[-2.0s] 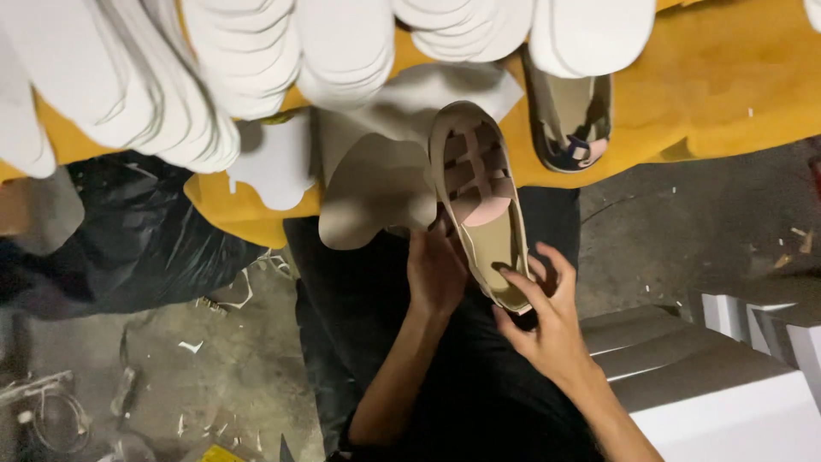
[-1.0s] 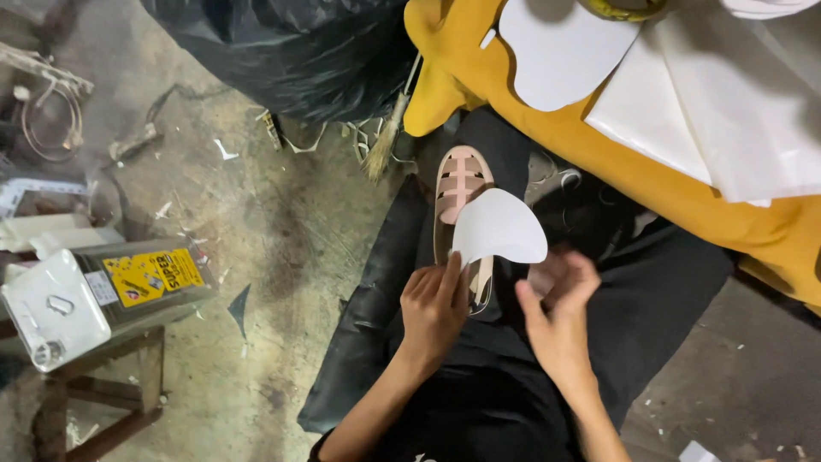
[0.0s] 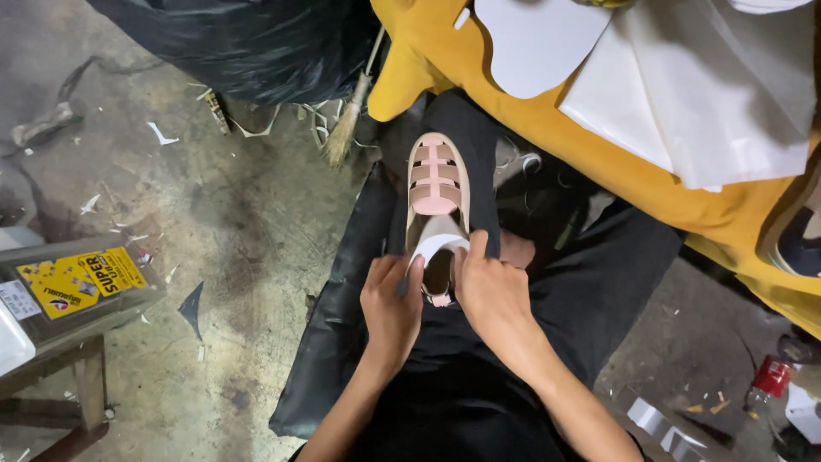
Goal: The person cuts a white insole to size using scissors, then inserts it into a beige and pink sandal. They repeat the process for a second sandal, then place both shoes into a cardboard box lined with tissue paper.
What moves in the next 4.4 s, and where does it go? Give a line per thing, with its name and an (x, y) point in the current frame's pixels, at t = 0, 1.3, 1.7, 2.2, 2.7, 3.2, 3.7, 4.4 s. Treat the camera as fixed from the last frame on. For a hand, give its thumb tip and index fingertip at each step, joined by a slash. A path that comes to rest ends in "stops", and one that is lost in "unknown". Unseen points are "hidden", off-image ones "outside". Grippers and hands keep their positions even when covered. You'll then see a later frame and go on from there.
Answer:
beige and pink sandal: (437, 212) (440, 210) (437, 215) (436, 209) (441, 211) (437, 208) (601, 290) outside
white card shoe insert: (439, 241) (442, 226) (447, 225) (438, 214) (443, 200) (439, 196) hidden hidden
left hand: (419, 258)/(419, 255) (418, 236)/(405, 203) (421, 241)/(410, 206) (421, 228)/(421, 213) (419, 220)/(408, 210) (418, 214)/(411, 206) (566, 303)/(566, 284) (713, 329)/(726, 300)
right hand: (455, 256)/(473, 248) (447, 262)/(474, 222) (457, 265)/(466, 225) (451, 241)/(464, 192) (462, 209)/(467, 215) (459, 209)/(473, 206) (621, 313)/(663, 288) outside

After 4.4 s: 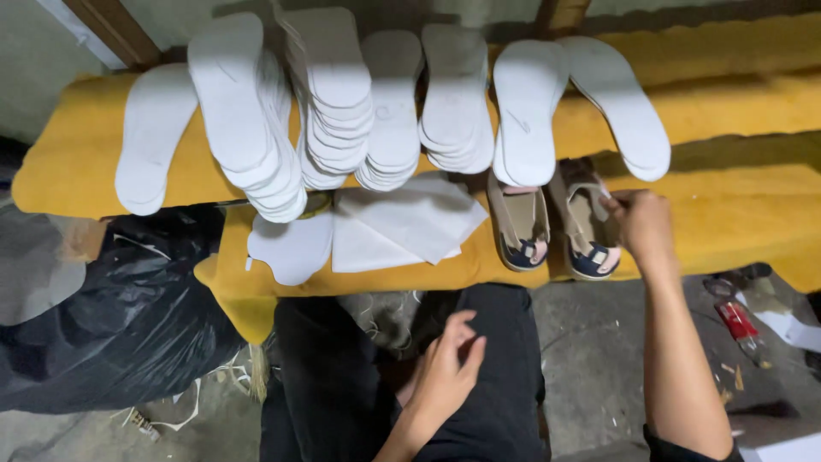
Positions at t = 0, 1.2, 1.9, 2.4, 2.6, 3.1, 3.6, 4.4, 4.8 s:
white card shoe insert: (293, 246) (426, 284) (462, 295) (477, 276) (486, 285) (491, 274) (512, 277) (500, 274) (488, 272)
left hand: (480, 339)/(475, 315) (440, 346)/(420, 308) (411, 318)/(401, 289) (447, 317)/(425, 279) (462, 312)/(437, 275) (473, 297)/(447, 271) (470, 295)/(451, 273) (462, 292)/(460, 263) (478, 300)/(458, 254)
right hand: (604, 198)/(606, 210) (451, 309)/(451, 290) (472, 343)/(499, 270) (503, 308)/(516, 259) (507, 307)/(527, 258) (513, 301)/(529, 262) (550, 295)/(564, 244) (526, 295)/(535, 247) (522, 292)/(524, 246)

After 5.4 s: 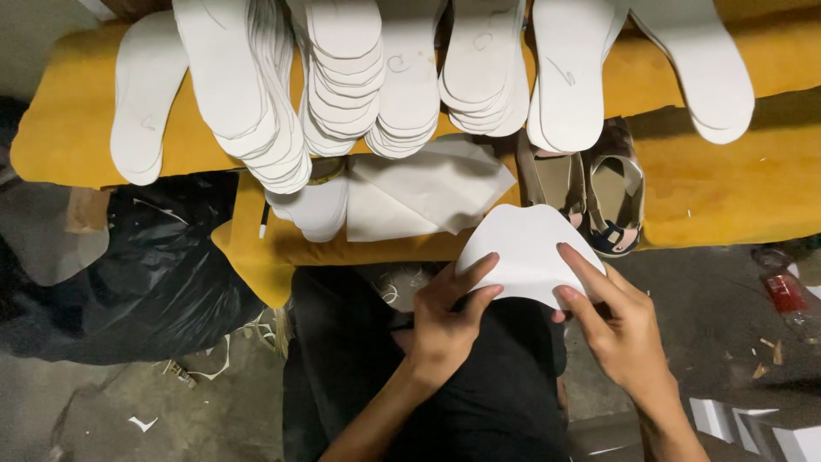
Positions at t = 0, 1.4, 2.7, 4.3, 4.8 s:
beige and pink sandal: (553, 180) (539, 178) (549, 193) (560, 200) (555, 187)
white card shoe insert: (527, 255) (566, 168) hidden hidden hidden
left hand: (497, 286)/(493, 261) (566, 199)/(558, 221) (552, 167)/(545, 173) (549, 166)/(532, 175) unknown
right hand: (560, 297)/(564, 247) (583, 188)/(603, 196) (581, 155)/(588, 166) (606, 189)/(601, 189) outside/(807, 406)

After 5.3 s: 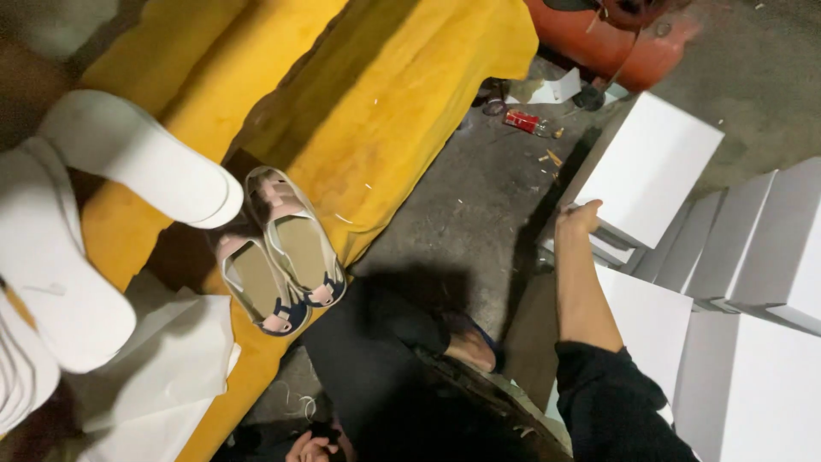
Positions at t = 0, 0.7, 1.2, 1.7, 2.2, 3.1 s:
white cardboard shoebox: (641, 169) (364, 459) outside outside outside outside
left hand: (313, 446)/(307, 422) outside outside outside outside outside
right hand: (604, 198)/(592, 204) (456, 382)/(426, 348) outside outside outside outside

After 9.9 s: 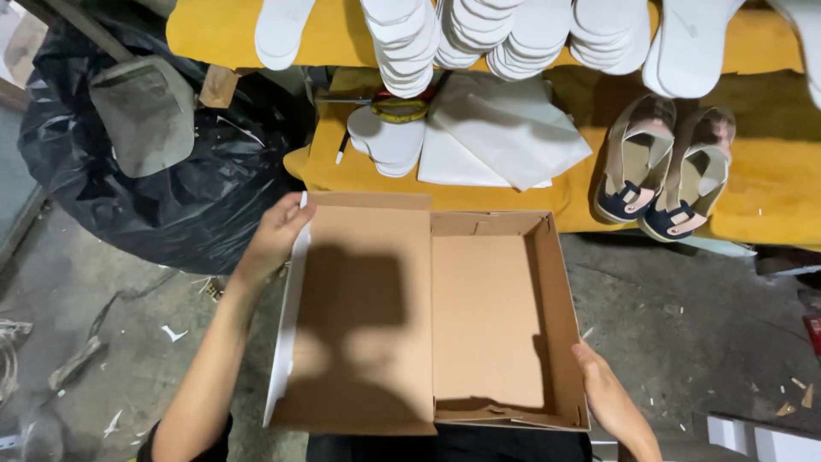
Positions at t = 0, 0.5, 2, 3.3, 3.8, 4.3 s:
white cardboard shoebox: (434, 318) (426, 313) (424, 292) stops
white tissue paper sheet: (513, 132) (513, 132) (518, 145) (498, 327) (492, 289) (493, 292)
left hand: (312, 208)/(321, 200) (534, 436)/(548, 431) (551, 349)/(534, 299) (441, 286)/(422, 214) (585, 404)/(573, 349) (579, 395)/(574, 349)
right hand: (578, 347)/(568, 331) (571, 194)/(560, 178) (564, 144)/(572, 114) (556, 277)/(553, 242) (561, 210)/(568, 232) (526, 298)/(488, 284)

